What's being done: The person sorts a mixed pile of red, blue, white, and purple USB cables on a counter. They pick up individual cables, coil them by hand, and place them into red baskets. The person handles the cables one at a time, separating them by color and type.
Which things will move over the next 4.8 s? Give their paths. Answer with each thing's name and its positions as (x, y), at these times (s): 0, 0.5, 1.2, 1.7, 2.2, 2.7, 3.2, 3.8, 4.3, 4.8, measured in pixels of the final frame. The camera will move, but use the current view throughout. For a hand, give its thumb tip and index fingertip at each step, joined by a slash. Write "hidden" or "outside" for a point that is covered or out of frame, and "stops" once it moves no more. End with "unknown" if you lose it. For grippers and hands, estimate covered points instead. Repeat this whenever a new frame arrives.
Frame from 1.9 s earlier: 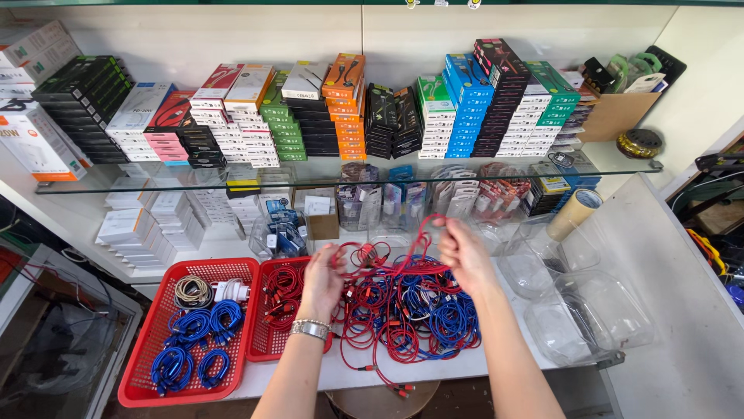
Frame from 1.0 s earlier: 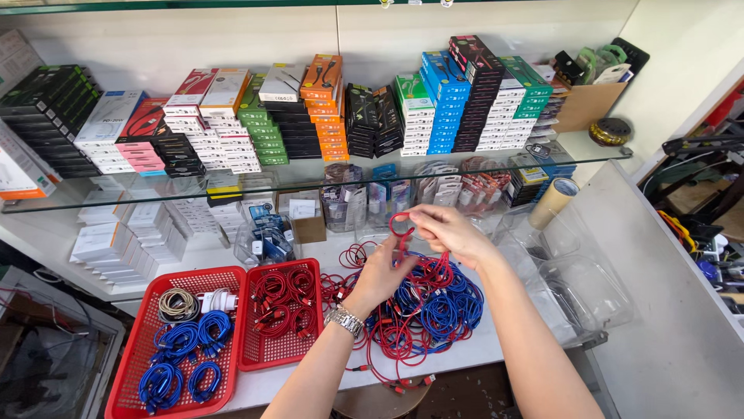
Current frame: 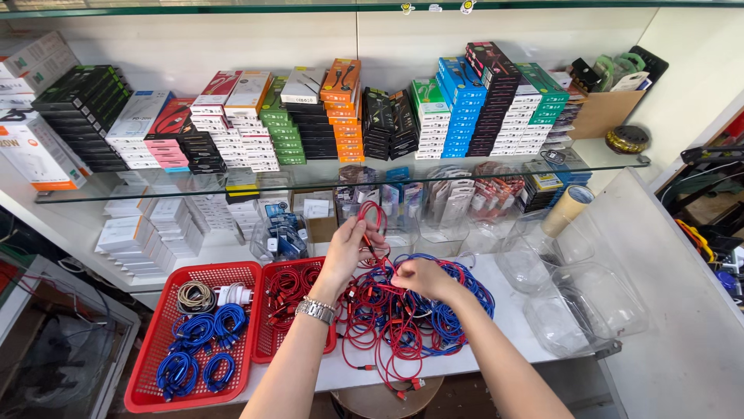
red USB cable: (372, 228) (384, 249) (391, 238) (405, 265) (413, 260) (454, 275) (437, 251) (409, 234) (420, 245) (388, 243)
left hand: (360, 223)/(373, 230) (310, 266)/(326, 267) (373, 229)/(382, 226) (407, 268)/(412, 265) (353, 229)/(357, 224) (390, 252)/(393, 256) (395, 263)/(402, 273) (396, 234)/(412, 239) (394, 261)/(398, 278) (386, 220)/(405, 221)
right hand: (392, 280)/(395, 280) (437, 221)/(436, 233) (427, 267)/(418, 274) (408, 250)/(407, 252) (451, 295)/(445, 298) (493, 289)/(477, 293) (466, 254)/(463, 239) (427, 259)/(417, 261) (455, 228)/(446, 236) (401, 300)/(394, 322)

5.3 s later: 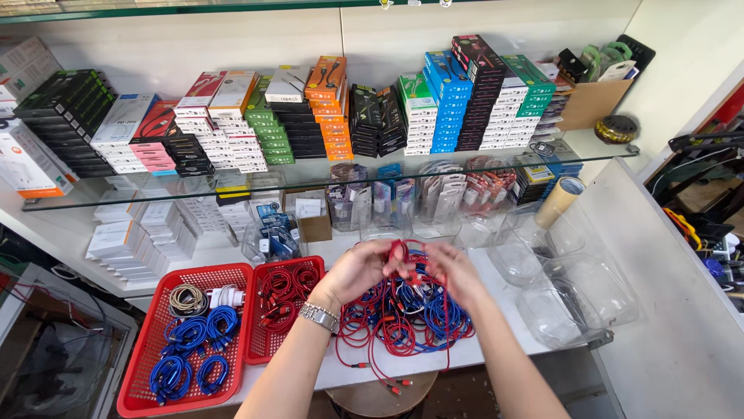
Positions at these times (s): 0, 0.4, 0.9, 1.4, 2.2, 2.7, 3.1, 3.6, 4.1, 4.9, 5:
red USB cable: (400, 256) (391, 246) (414, 281) (373, 249) (377, 270) (374, 242) (378, 283) (398, 280) (383, 279) (348, 276) (332, 274)
left hand: (388, 239)/(398, 256) (395, 245)/(401, 249) (421, 262)/(416, 281) (375, 244)/(371, 248) (378, 259)/(379, 275) (369, 233)/(381, 235) (382, 261)/(386, 283) (393, 278)/(397, 274) (375, 282)/(371, 274) (349, 275)/(354, 274) (333, 273)/(340, 272)
right hand: (429, 247)/(422, 249) (401, 300)/(387, 304) (462, 256)/(456, 261) (424, 271)/(418, 274) (409, 255)/(409, 256) (380, 284)/(370, 290) (388, 285)/(396, 271) (412, 270)/(404, 259) (392, 283)/(397, 276) (366, 275)/(359, 260) (359, 276)/(344, 266)

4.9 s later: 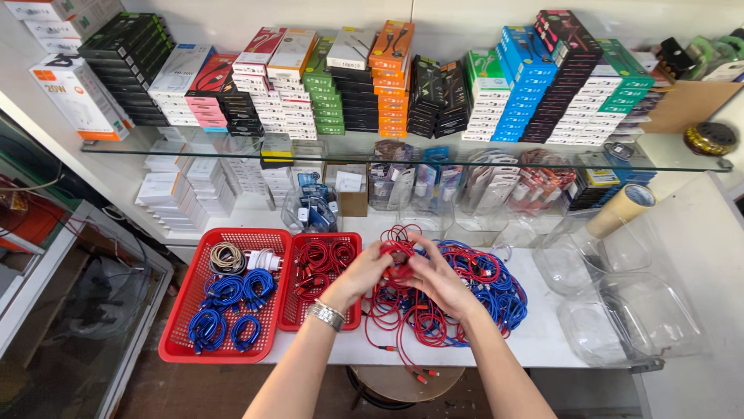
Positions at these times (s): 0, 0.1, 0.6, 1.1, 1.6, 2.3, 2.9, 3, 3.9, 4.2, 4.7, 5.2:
red USB cable: (398, 258) (382, 254) (334, 271) (330, 292) (336, 290) (343, 287) stops
blue USB cable: hidden hidden hidden hidden hidden (487, 301) (516, 210) (512, 208) (436, 248) (461, 245) (458, 240) (419, 238)
left hand: (393, 257)/(397, 256) (377, 251)/(383, 251) (332, 273)/(329, 270) (333, 301)/(331, 300) (354, 266)/(342, 260) (464, 267)/(462, 267) (472, 256)/(475, 243) (464, 253)/(466, 236) (430, 226)/(428, 237) (414, 233)/(413, 235) (431, 246)/(430, 231) (399, 224)/(405, 224)
right hand: (414, 260)/(407, 243) (406, 260)/(391, 247) (344, 271)/(342, 261) (347, 276)/(344, 270) (406, 251)/(408, 247) (487, 297)/(496, 299) (543, 195)/(532, 196) (555, 187)/(543, 184) (437, 262)/(442, 247) (489, 223)/(488, 219) (472, 210)/(456, 205) (463, 231)/(457, 240)

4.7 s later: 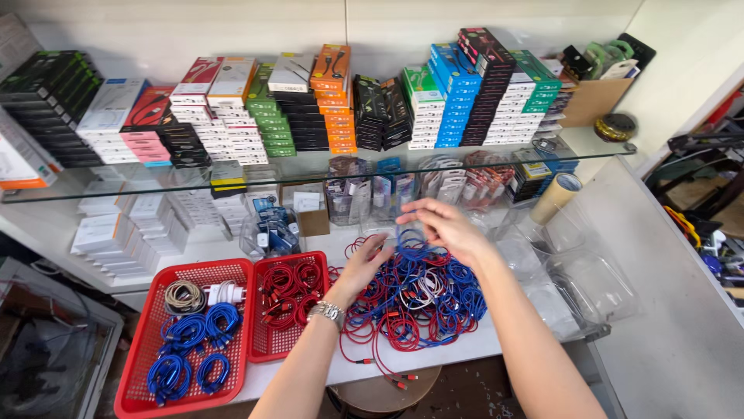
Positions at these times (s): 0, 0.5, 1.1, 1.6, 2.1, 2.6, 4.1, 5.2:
blue USB cable: (410, 242) (375, 245) (367, 235) (394, 254) (385, 253) (347, 272) (317, 277) (376, 227)
left hand: (388, 252)/(386, 238) (354, 235)/(361, 234) (338, 251)/(332, 242) (383, 287)/(378, 279) (363, 272)/(347, 251) (350, 245)/(349, 247) (301, 246)/(314, 242) (316, 236)/(336, 229)
right hand: (419, 212)/(404, 209) (413, 232)/(409, 242) (427, 218)/(402, 216) (432, 206)/(420, 202) (406, 222)/(391, 226) (354, 263)/(350, 266) (370, 261)/(359, 257) (438, 251)/(439, 256)

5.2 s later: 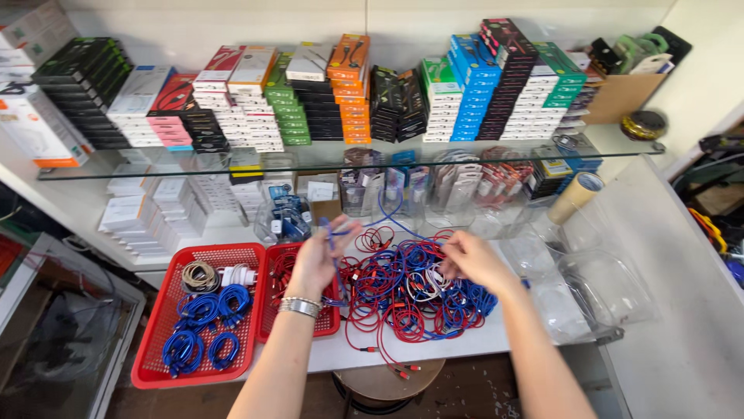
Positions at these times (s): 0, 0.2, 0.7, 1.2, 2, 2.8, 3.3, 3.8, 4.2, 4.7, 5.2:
blue USB cable: (384, 221) (408, 230) (412, 236) (387, 247) (377, 253) (372, 243) (385, 230) (391, 235) (393, 261) (393, 216) (374, 226)
left hand: (325, 228)/(344, 222) (381, 230)/(399, 229) (320, 212)/(337, 205) (376, 224)/(395, 228) (364, 249)/(369, 262) (365, 244)/(371, 254) (384, 218)/(396, 224) (379, 227)/(390, 237) (387, 244)/(385, 264) (405, 222)/(405, 223) (361, 217)/(373, 228)
right hand: (444, 248)/(445, 254) (417, 252)/(414, 254) (528, 262)/(525, 258) (426, 273)/(415, 266) (425, 228)/(421, 236) (414, 242)/(401, 249) (380, 301)/(369, 316) (425, 245)/(420, 252) (422, 255)/(409, 267) (404, 279)/(393, 290) (411, 260)/(401, 259)

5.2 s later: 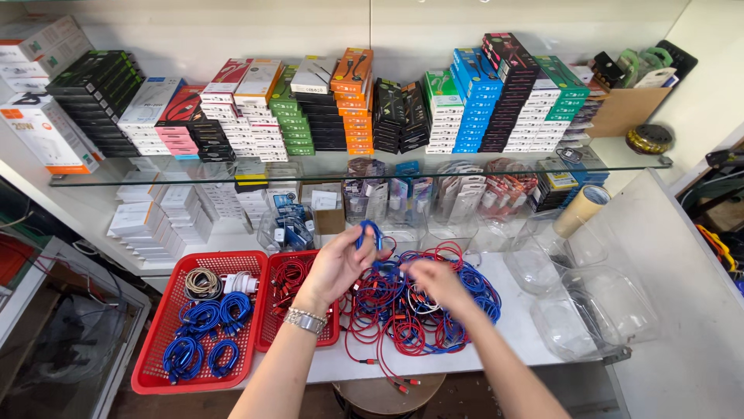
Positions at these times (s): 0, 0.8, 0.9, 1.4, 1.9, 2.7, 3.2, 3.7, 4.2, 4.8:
blue USB cable: (370, 236) (366, 256) (359, 258) (356, 261) (353, 279) (231, 348) (237, 337) (224, 353) stops
blue USB cable: hidden hidden hidden hidden hidden hidden hidden (376, 290) (423, 235) (426, 219)
left hand: (358, 228)/(370, 239) (359, 238)/(367, 251) (358, 237)/(367, 245) (368, 257)/(372, 262) (359, 269)/(351, 273) (219, 354)/(222, 347) (231, 317)/(232, 316) (328, 276)/(329, 274) (413, 257)/(404, 221) (400, 219)/(410, 217)
right hand: (410, 270)/(399, 269) (378, 281)/(371, 279) (378, 284)/(372, 278) (371, 275)/(387, 246) (363, 275)/(364, 271) (244, 340)/(245, 332) (245, 331)/(249, 325) (369, 290)/(380, 284) (432, 202)/(421, 198) (479, 212)/(473, 217)

